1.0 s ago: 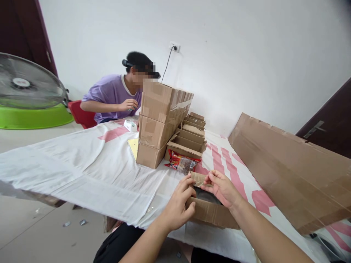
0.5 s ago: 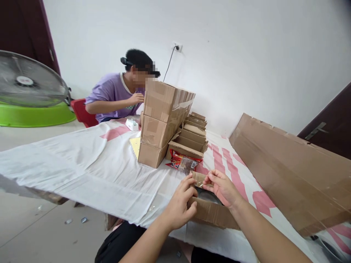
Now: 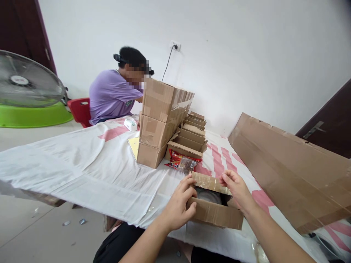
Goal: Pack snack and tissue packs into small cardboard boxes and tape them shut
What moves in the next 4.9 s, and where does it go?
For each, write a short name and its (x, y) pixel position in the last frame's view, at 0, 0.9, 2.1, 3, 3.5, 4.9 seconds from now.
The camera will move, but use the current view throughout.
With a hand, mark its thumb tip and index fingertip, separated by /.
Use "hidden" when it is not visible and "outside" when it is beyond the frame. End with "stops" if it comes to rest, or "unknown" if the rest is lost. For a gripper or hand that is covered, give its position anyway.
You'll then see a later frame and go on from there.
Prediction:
left hand: (194, 203)/(197, 200) (196, 201)/(198, 200) (197, 200)/(198, 199) (196, 200)/(198, 199) (196, 201)/(198, 199) (199, 193)/(208, 180)
right hand: (222, 174)/(223, 178) (260, 241)/(254, 242) (240, 176)/(234, 178) (216, 187)/(212, 189) (219, 186)/(214, 185) (212, 192)/(213, 195)

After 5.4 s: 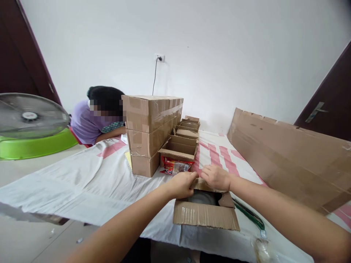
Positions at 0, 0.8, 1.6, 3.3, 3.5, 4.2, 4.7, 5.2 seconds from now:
small cardboard box with torn side flaps: (205, 205) (207, 202) (209, 211) (185, 201) (185, 201) (185, 201) (189, 178) (185, 166)
light blue and white tissue pack: (201, 199) (201, 199) (198, 197) (207, 192) (201, 230) (177, 206) (179, 199) (179, 187)
left hand: (190, 189)/(195, 184) (201, 185)/(197, 180) (199, 217)/(205, 208) (205, 210)/(190, 173) (197, 260)/(185, 205) (169, 218)/(155, 195) (168, 210)/(172, 190) (169, 197)/(171, 179)
right hand: (203, 178)/(204, 181) (242, 195)/(238, 197) (206, 207)/(203, 195) (221, 206)/(214, 186) (208, 238)/(207, 212) (185, 218)/(192, 200) (186, 215)/(193, 200) (187, 217)/(189, 203)

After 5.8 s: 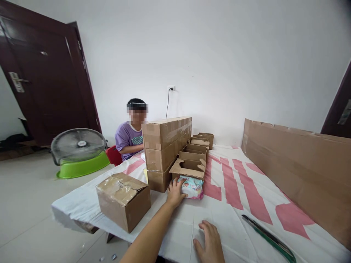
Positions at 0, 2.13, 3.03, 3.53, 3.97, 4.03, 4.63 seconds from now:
small taped cardboard box: (124, 200) (203, 239) (211, 239) (211, 243) (211, 240) stops
green utility knife: (270, 238) (270, 238) (241, 196) (196, 215) (219, 229) (226, 231) (272, 234)
left hand: (184, 196)/(185, 180) (181, 229)/(173, 210) (184, 232)/(185, 217) stops
right hand: (198, 240)/(198, 227) (235, 225)/(223, 221) (246, 206)/(241, 191) (210, 218)/(198, 217) (233, 228)/(226, 234) (243, 229)/(233, 236) (279, 244)/(272, 230)

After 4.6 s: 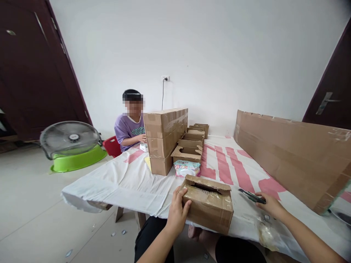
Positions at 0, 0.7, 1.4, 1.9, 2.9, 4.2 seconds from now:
green utility knife: (253, 197) (254, 200) (255, 204) stops
left hand: (187, 199)/(187, 190) (187, 200)/(186, 190) (187, 200)/(187, 190) (187, 201)/(187, 190) (187, 202)/(187, 191) (189, 185)/(193, 183)
right hand: (258, 203)/(254, 196) (201, 181)/(202, 186) (201, 188)/(200, 189) (201, 184)/(199, 187) (198, 178)/(198, 182) (198, 184)/(196, 188)

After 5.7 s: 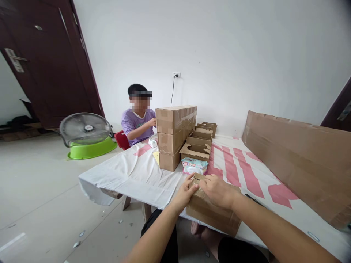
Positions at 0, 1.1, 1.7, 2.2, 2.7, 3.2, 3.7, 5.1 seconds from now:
left hand: (199, 184)/(201, 179) (198, 184)/(200, 178) (197, 184)/(199, 178) (197, 185)/(198, 177) (194, 182)/(197, 176) (193, 181)/(197, 176) (194, 182)/(197, 178) (197, 201)/(190, 209)
right hand: (205, 187)/(202, 191) (239, 180)/(243, 183) (280, 242)/(271, 242) (268, 234)/(269, 241) (275, 233)/(277, 239) (274, 233)/(278, 242) (275, 231)/(279, 238) (288, 226)/(294, 238)

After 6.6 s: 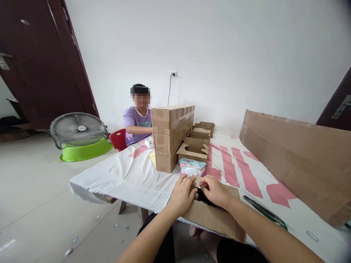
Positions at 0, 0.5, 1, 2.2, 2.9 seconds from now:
left hand: (194, 189)/(198, 180) (193, 187)/(194, 191) (189, 185)/(190, 190) (203, 189)/(208, 187) (200, 193)/(203, 177)
right hand: (205, 188)/(201, 188) (201, 189)/(197, 189) (208, 191)/(206, 187) (221, 193)/(219, 192) (220, 198)/(219, 187)

